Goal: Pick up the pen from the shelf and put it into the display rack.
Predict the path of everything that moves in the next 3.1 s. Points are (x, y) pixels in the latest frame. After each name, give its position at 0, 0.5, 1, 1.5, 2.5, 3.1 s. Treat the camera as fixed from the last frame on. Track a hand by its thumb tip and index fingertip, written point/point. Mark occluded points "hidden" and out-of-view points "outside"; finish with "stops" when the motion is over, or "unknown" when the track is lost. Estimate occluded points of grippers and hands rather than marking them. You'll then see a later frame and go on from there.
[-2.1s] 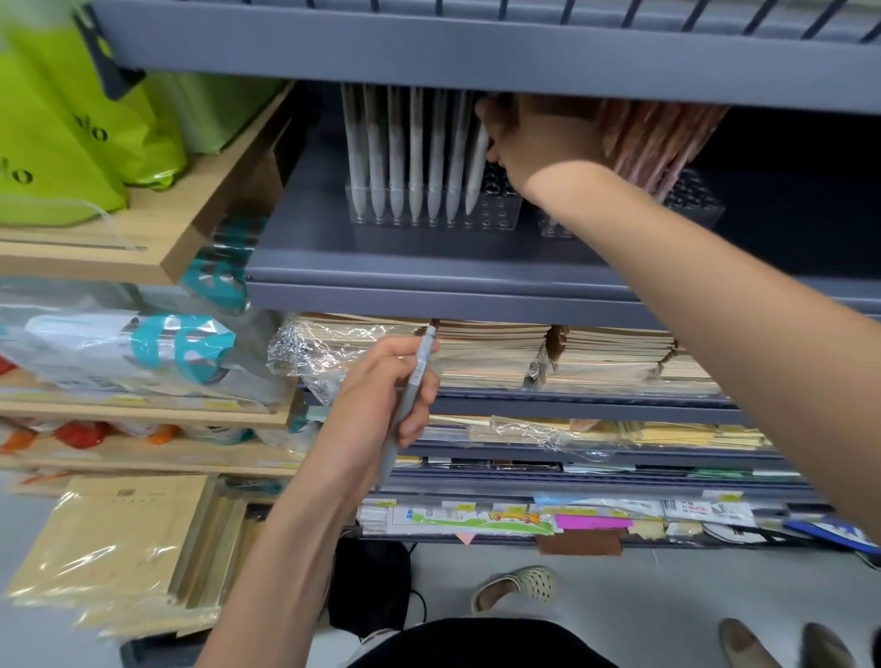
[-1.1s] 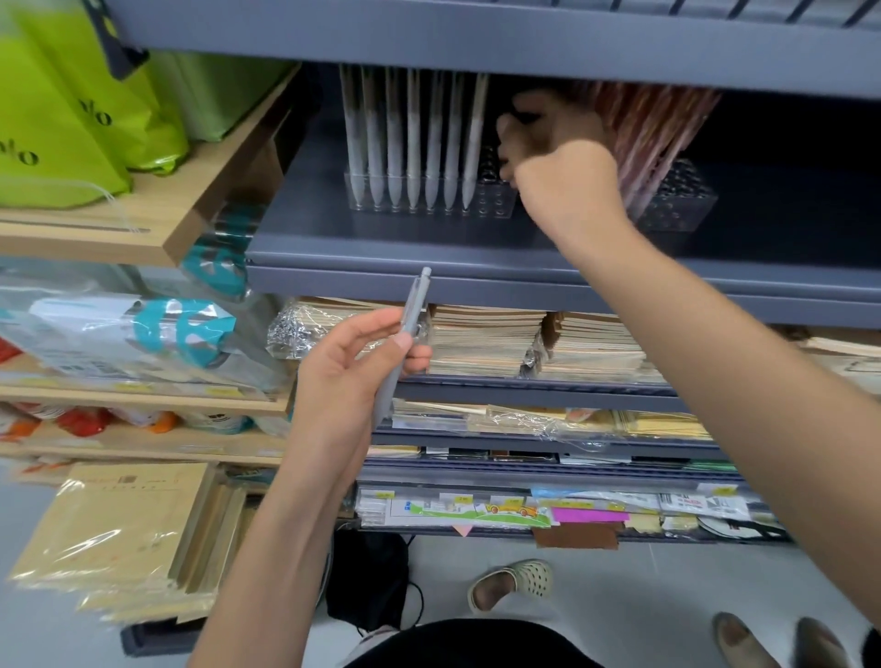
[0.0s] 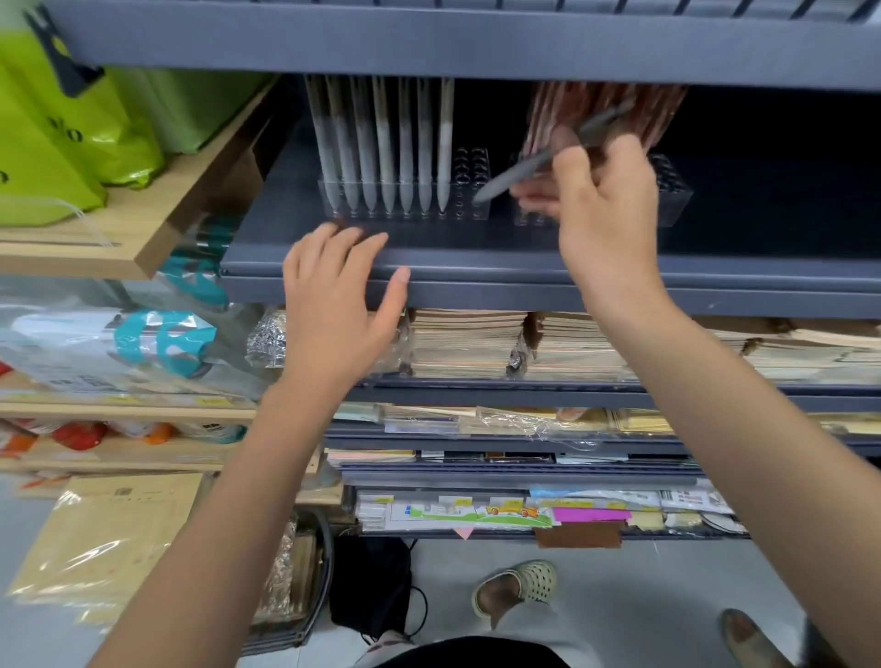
gray pen: (551, 154) (482, 119) hidden hidden hidden hidden
left hand: (393, 267)/(378, 242) (388, 270)/(374, 241) (385, 270)/(372, 240) (387, 271)/(374, 242) (375, 515)/(397, 510) outside
right hand: (563, 137)/(560, 151) (501, 120)/(505, 118) (496, 125)/(482, 149) (488, 114)/(491, 96) (637, 539)/(628, 535) outside

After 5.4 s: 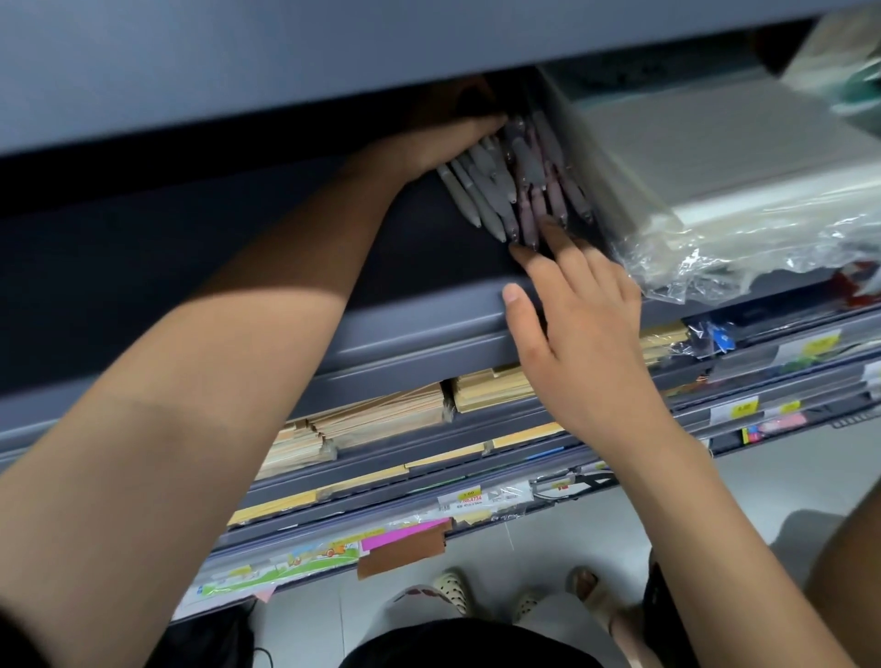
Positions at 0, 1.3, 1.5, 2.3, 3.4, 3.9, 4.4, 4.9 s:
bunch of pink and gray pens: (498, 176) (494, 174) (492, 170) (492, 178) (480, 178) (478, 183) (476, 190) (434, 194)
left hand: (499, 129)/(493, 124) (504, 110)/(507, 114) (513, 100)/(514, 97) (513, 122)/(506, 126) (511, 91)/(490, 101) unknown
right hand: (517, 285)/(519, 269) (533, 249)/(537, 241) (534, 246)/(531, 232) (503, 250)/(553, 200) (531, 233)/(512, 187) (569, 230)/(549, 214) (580, 233)/(564, 246) (570, 228)/(563, 245)

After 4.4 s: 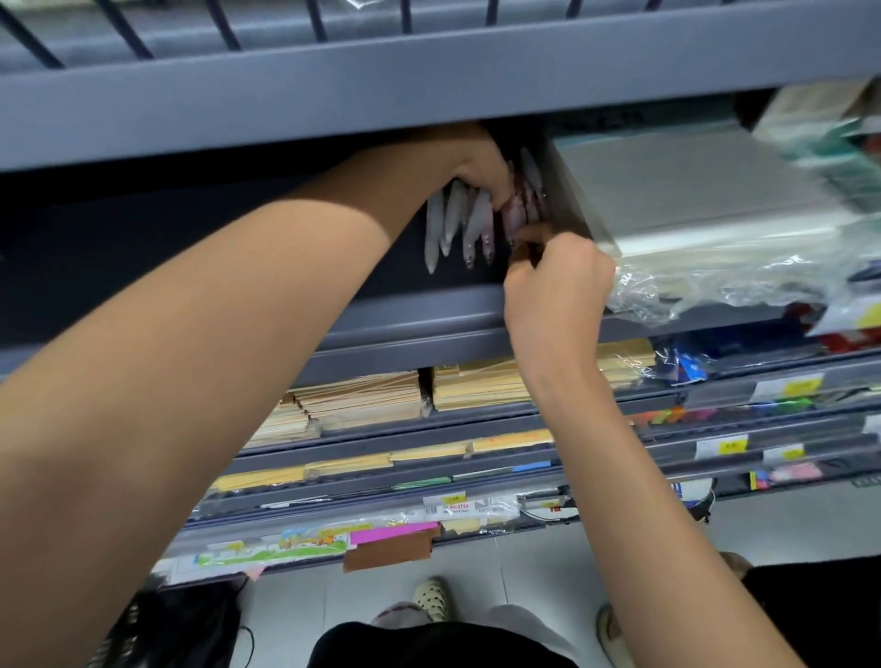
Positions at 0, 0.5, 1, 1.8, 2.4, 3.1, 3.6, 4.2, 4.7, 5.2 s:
bunch of pink and gray pens: (463, 209) (423, 210) (389, 212) (288, 314) outside outside outside outside outside outside
pink pen: hidden (515, 206) (477, 212) (441, 244) outside outside outside outside outside outside
gray pen: hidden hidden hidden (260, 305) outside outside outside outside outside outside
left hand: (492, 209)/(481, 212) (444, 222)/(426, 241) (405, 216)/(398, 221) (323, 321)/(318, 282) outside outside outside outside outside outside
right hand: (541, 254)/(529, 264) (532, 248)/(527, 263) (486, 219)/(503, 214) (456, 267)/(458, 286) outside/(34, 643) outside outside outside outside outside

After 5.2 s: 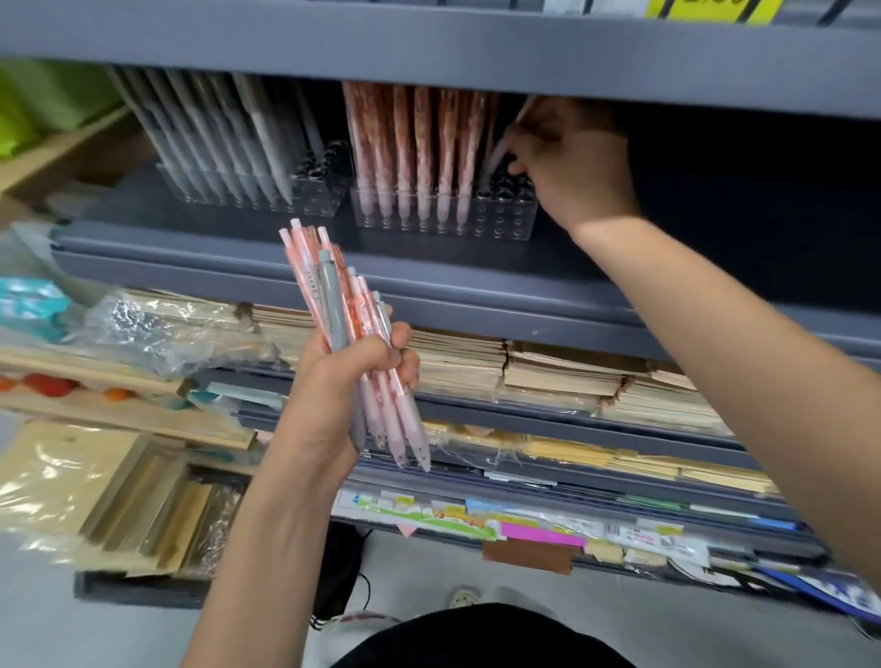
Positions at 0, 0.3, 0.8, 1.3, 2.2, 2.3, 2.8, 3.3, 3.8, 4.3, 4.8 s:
bunch of pink and gray pens: (358, 344) (357, 351) (359, 356) (389, 350) (329, 332) (324, 333) (314, 313) (299, 309) (298, 344) (306, 358) (337, 351)
pink pen: (507, 140) (492, 149) (484, 156) (471, 147) hidden hidden hidden hidden hidden hidden hidden
pink pen: hidden hidden hidden hidden hidden hidden hidden hidden (269, 252) (338, 168) (576, 165)
gray pen: (340, 331) (337, 338) (342, 340) (375, 328) (321, 286) (317, 284) (310, 257) (300, 253) (299, 293) (314, 303) (341, 293)
left hand: (403, 360)/(386, 314) (398, 367)/(382, 323) (400, 372)/(388, 334) (423, 366)/(428, 332) (365, 348)/(370, 300) (361, 348)/(366, 301) (359, 324)/(365, 267) (335, 324)/(354, 260) (319, 362)/(332, 326) (329, 386)/(343, 346) (358, 382)/(371, 339)
right hand: (520, 132)/(513, 136) (490, 143)/(503, 135) (484, 129)/(494, 154) (365, 284)/(386, 275) (327, 217)/(333, 219) (325, 220)/(327, 219) (305, 176)/(314, 181) (302, 179)/(305, 182) (259, 206)/(261, 167) (362, 108)/(352, 123) (570, 173)/(622, 125)

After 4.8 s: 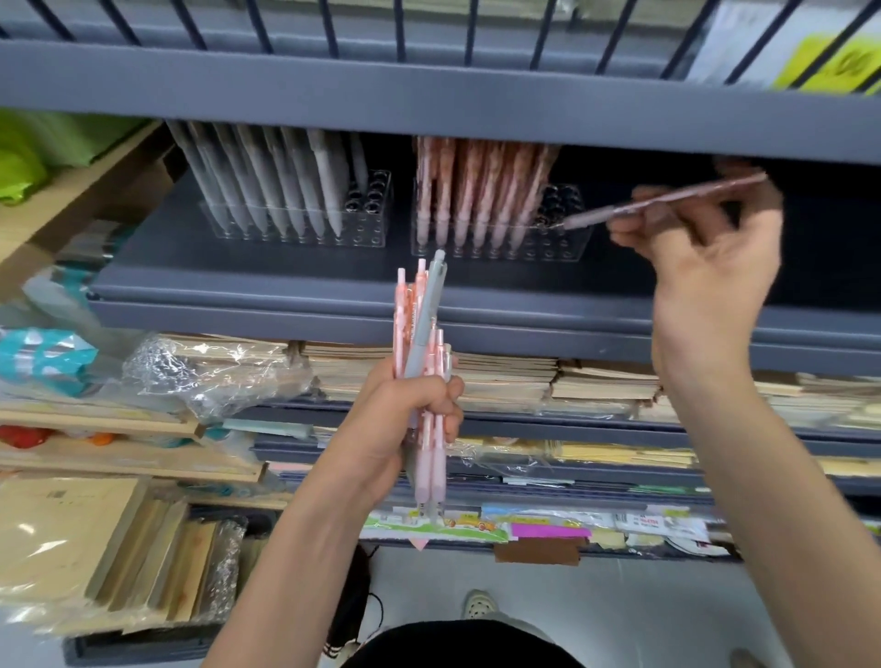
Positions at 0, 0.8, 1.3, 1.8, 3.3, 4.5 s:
bunch of pink and gray pens: (424, 386) (413, 393) (399, 398) (389, 419) (447, 412) (470, 405)
pink pen: (661, 201) (548, 190) hidden hidden hidden hidden
pink pen: hidden hidden hidden hidden (462, 308) (562, 190)
gray pen: (423, 328) (407, 336) (395, 343) (387, 356) (387, 355) (411, 333)
left hand: (454, 416)/(453, 370) (441, 421)/(438, 376) (428, 424)/(425, 374) (411, 453)/(419, 403) (477, 431)/(481, 393) (501, 424)/(506, 384)
right hand: (655, 209)/(709, 167) (564, 162)/(568, 177) (578, 177)/(563, 182) (400, 303)/(377, 301) (485, 229)/(470, 235) (597, 146)/(585, 166)

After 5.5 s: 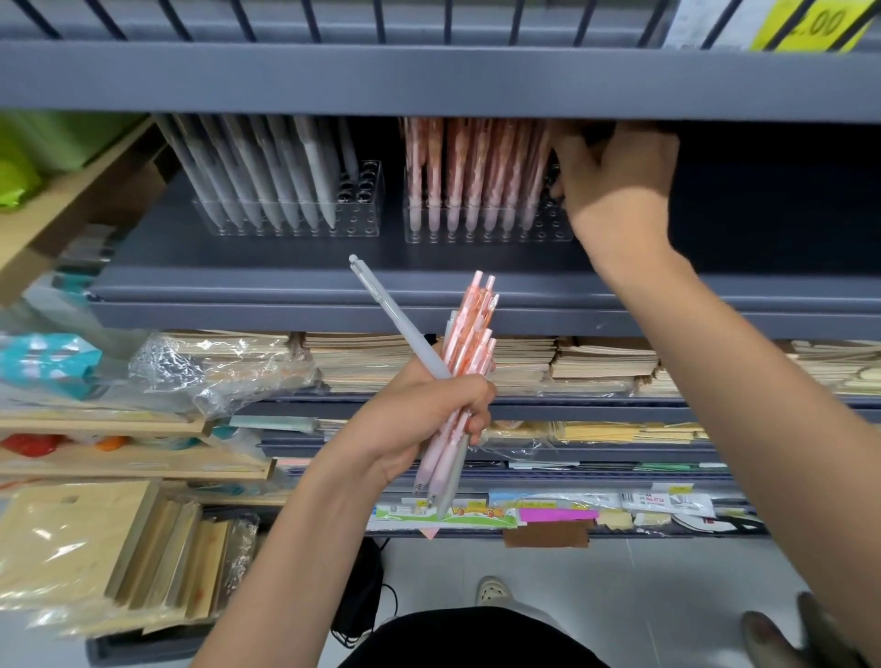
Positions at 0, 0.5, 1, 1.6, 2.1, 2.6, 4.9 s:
bunch of pink and gray pens: (460, 390) (426, 421) (358, 462) (298, 446) (246, 426) (248, 431) (447, 399)
gray pen: (403, 322) (368, 343) (286, 380) (359, 170) (322, 147) hidden (353, 156)
left hand: (490, 413)/(494, 378) (456, 431)/(464, 397) (385, 475)/(396, 441) (325, 466)/(341, 429) (268, 441)/(289, 394) (271, 445)/(289, 397) (484, 377)/(476, 363)
right hand: (560, 118)/(566, 154) (346, 309)/(371, 316) (282, 367)/(308, 369) (393, 182)/(392, 174) (349, 118)/(365, 131) (355, 141)/(353, 166) unknown

